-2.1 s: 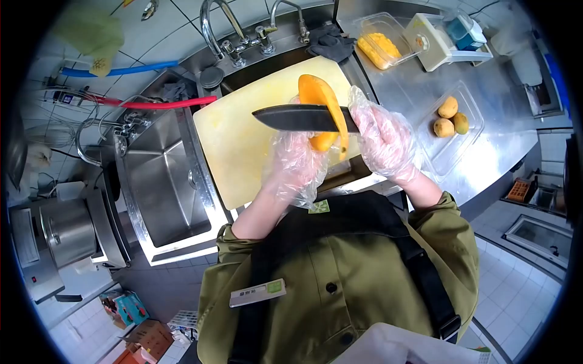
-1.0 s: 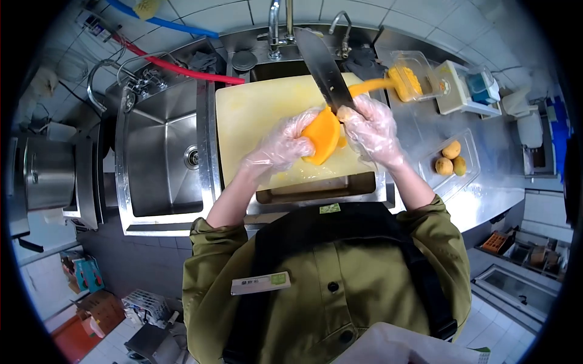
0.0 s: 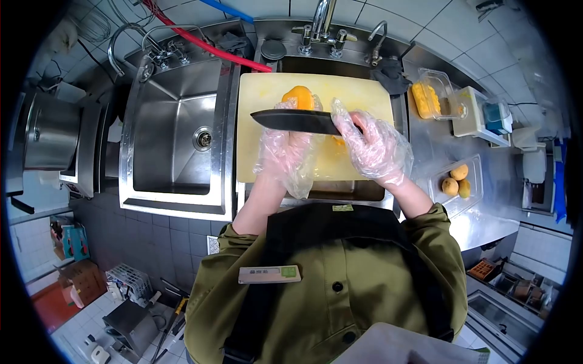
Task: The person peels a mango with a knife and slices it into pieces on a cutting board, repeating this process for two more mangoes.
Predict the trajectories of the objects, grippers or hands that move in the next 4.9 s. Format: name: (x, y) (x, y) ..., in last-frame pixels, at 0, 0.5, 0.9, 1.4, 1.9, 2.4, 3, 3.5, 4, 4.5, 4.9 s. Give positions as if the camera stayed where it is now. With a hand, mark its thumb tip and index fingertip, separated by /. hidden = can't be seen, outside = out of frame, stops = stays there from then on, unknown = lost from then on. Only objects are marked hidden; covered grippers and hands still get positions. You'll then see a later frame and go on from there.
black-bladed kitchen knife: (305, 121) (307, 119) (306, 114) (298, 88) (317, 59) (336, 73) (348, 116) (357, 124) (364, 120) (346, 126) (338, 138)
cut mango core: (298, 105) (301, 105) (303, 104) (315, 110) (307, 72) (302, 90) (335, 126) (339, 129) (346, 132) (339, 140) (334, 142)
left hand: (280, 105)/(290, 99) (285, 101)/(298, 94) (291, 99)/(295, 81) (307, 111)/(309, 80) (303, 70)/(310, 61) (295, 87)/(300, 88) (327, 112)/(334, 108) (333, 114)/(343, 113) (341, 122)/(348, 120) (330, 130)/(339, 134) (329, 133)/(339, 131)
right hand: (354, 132)/(337, 110) (355, 128)/(341, 106) (353, 125)/(343, 102) (346, 109)/(331, 86) (331, 69)/(325, 58) (357, 91)/(355, 78) (365, 143)/(362, 133) (373, 150)/(370, 137) (376, 148)/(374, 143) (365, 152)/(362, 139) (359, 164)/(357, 145)

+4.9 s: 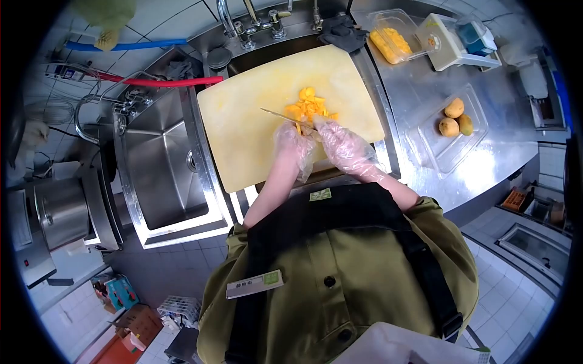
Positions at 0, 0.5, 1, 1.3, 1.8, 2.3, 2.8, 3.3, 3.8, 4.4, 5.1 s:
black-bladed kitchen knife: (296, 121) (313, 104) (320, 97) (313, 106) (323, 93) (315, 103) (305, 114) (298, 116) (303, 121) (303, 103) (307, 101)
cut mango core: (298, 126) (301, 121) (308, 122) (312, 117) (309, 116) (311, 114) (303, 116) (297, 126) (296, 122) (295, 126) (299, 130)
left hand: (290, 118)/(299, 112) (292, 120)/(302, 118) (297, 116)/(299, 111) (303, 106)/(314, 102) (300, 107)/(309, 109) (299, 103)/(310, 101) (296, 109)/(300, 106) (296, 123)/(299, 123) (292, 119)/(289, 114) (287, 124)/(293, 118) (298, 127)/(305, 123)
right hand: (328, 139)/(319, 120) (333, 126)/(331, 115) (339, 118)/(336, 107) (334, 128)/(328, 117) (339, 115)/(339, 115) (338, 127)/(333, 118) (336, 134)/(331, 116) (327, 132)/(319, 116) (329, 136)/(323, 124) (323, 126)/(318, 115) (324, 123)/(319, 109)

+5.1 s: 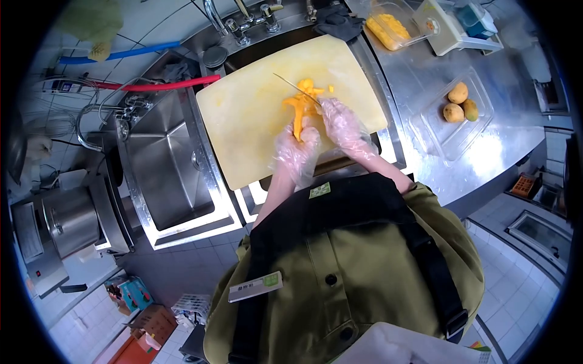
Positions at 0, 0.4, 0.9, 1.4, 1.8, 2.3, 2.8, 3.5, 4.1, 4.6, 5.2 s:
black-bladed kitchen knife: (305, 93) (294, 105) (291, 107) (307, 97) (290, 115) (291, 119) (315, 101) (294, 121) (317, 95) (314, 92) (310, 79)
cut mango core: (298, 123) (296, 116) (297, 116) (289, 118) (293, 123) (297, 116) (293, 114) (294, 112) (295, 118) (300, 111) (307, 123)
left hand: (297, 121)/(303, 116) (294, 118)/(296, 114) (300, 120)/(303, 118) (286, 127)/(289, 124) (296, 128)/(290, 124) (297, 124)/(282, 120) (291, 125)/(289, 120) (293, 124)/(298, 123) (289, 126)/(293, 126) (291, 125)/(290, 129) (287, 104)/(305, 98)
right hand: (323, 115)/(318, 101) (321, 125)/(314, 104) (319, 126)/(314, 106) (328, 111)/(324, 97) (324, 129)/(312, 111) (326, 135)/(313, 113) (338, 122)/(330, 105) (329, 139)/(318, 119) (339, 113)/(333, 104) (329, 114)/(326, 101) (317, 100)/(318, 91)

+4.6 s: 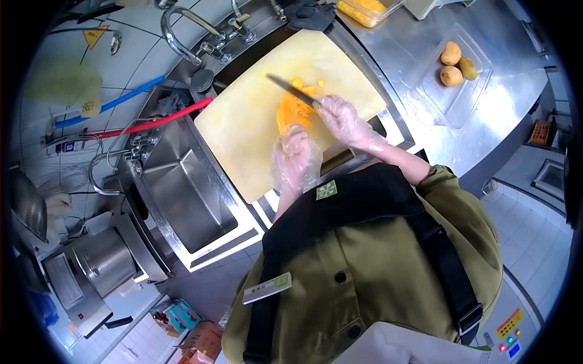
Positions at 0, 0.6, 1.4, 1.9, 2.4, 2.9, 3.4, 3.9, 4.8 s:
black-bladed kitchen knife: (300, 94) (291, 82) (289, 123) (286, 121) (284, 120) (276, 122) (269, 122) (276, 116) (285, 93)
cut mango core: (289, 116) (303, 125) (274, 125) (287, 125) (281, 115) (273, 115) (268, 113) (279, 111) (291, 111)
left hand: (284, 133)/(284, 136) (278, 112)/(294, 101) (246, 116)/(263, 108) (267, 118)/(280, 98) (250, 113)/(272, 90) (248, 117)/(263, 99) (240, 119)/(260, 96) (248, 120)/(275, 102) (278, 109)/(282, 103)
right hand: (320, 111)/(314, 99) (304, 101)/(303, 91) (326, 129)/(311, 119) (325, 125)/(308, 111) (325, 127)/(309, 112) (308, 135)/(301, 117) (296, 131)/(292, 116) (302, 125)/(296, 110) (306, 109)/(303, 101)

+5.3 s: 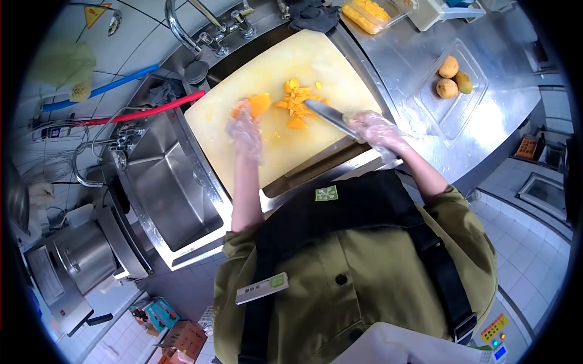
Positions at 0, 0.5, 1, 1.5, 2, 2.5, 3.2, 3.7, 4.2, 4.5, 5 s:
black-bladed kitchen knife: (331, 116) (360, 104) (371, 87) (367, 102) (285, 79) (259, 81) (277, 98) (266, 122) (265, 133) (261, 140) (270, 146)
cut mango core: (253, 106) (242, 70) hidden hidden hidden hidden hidden hidden hidden hidden hidden
yellow mango: (446, 88) (446, 88) (453, 89) (399, 61) (233, 108) (253, 109) (255, 108) (252, 108) (250, 115) (245, 114) (248, 132)
left hand: (236, 108)/(243, 101) (290, 55)/(288, 47) (456, 98)/(446, 82) (404, 58)/(373, 32) (239, 109)/(234, 100) (262, 121)/(252, 99) (268, 115)/(257, 101) (252, 110)/(253, 105) (243, 115)/(246, 110) (237, 115)/(244, 111) (221, 127)/(245, 109)
right hand: (349, 123)/(354, 126) (372, 118)/(371, 124) (388, 116)/(380, 117) (380, 121)/(375, 129) (311, 93)/(317, 96) (294, 89)/(286, 81) (305, 111)/(287, 94) (283, 125)/(284, 120) (274, 133)/(275, 131) (268, 142)/(274, 144) (266, 138)/(280, 145)

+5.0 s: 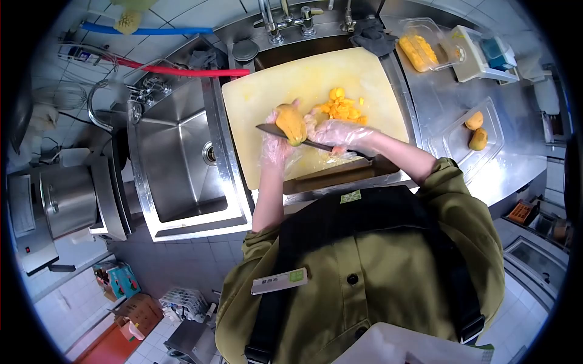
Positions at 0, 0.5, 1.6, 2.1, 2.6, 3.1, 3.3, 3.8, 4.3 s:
black-bladed kitchen knife: (311, 143) (319, 118) (326, 110) (342, 119) (319, 128) (320, 142) (332, 82) (347, 86) (357, 102)
yellow mango: (291, 124) (256, 125) (322, 137) (317, 105) (307, 96) (304, 107) (327, 113) (340, 114) (317, 111)
mango cheek slice: hidden hidden hidden hidden hidden hidden (317, 126) (267, 104) (275, 118)
left hand: (267, 110)/(294, 101) (251, 123)/(240, 113) (331, 147)/(321, 126) (319, 104)/(313, 96) (280, 93)/(314, 80) (295, 93)/(306, 87) (315, 104)/(311, 86) (289, 96)/(284, 92) (301, 96)/(322, 95)
right hand: (311, 134)/(319, 145) (328, 120)/(337, 142) (355, 137)/(360, 136) (349, 131)/(360, 136) (324, 127)/(326, 135) (337, 138)/(349, 148) (331, 107)/(332, 108) (335, 106)/(339, 107) (386, 110)/(382, 101)

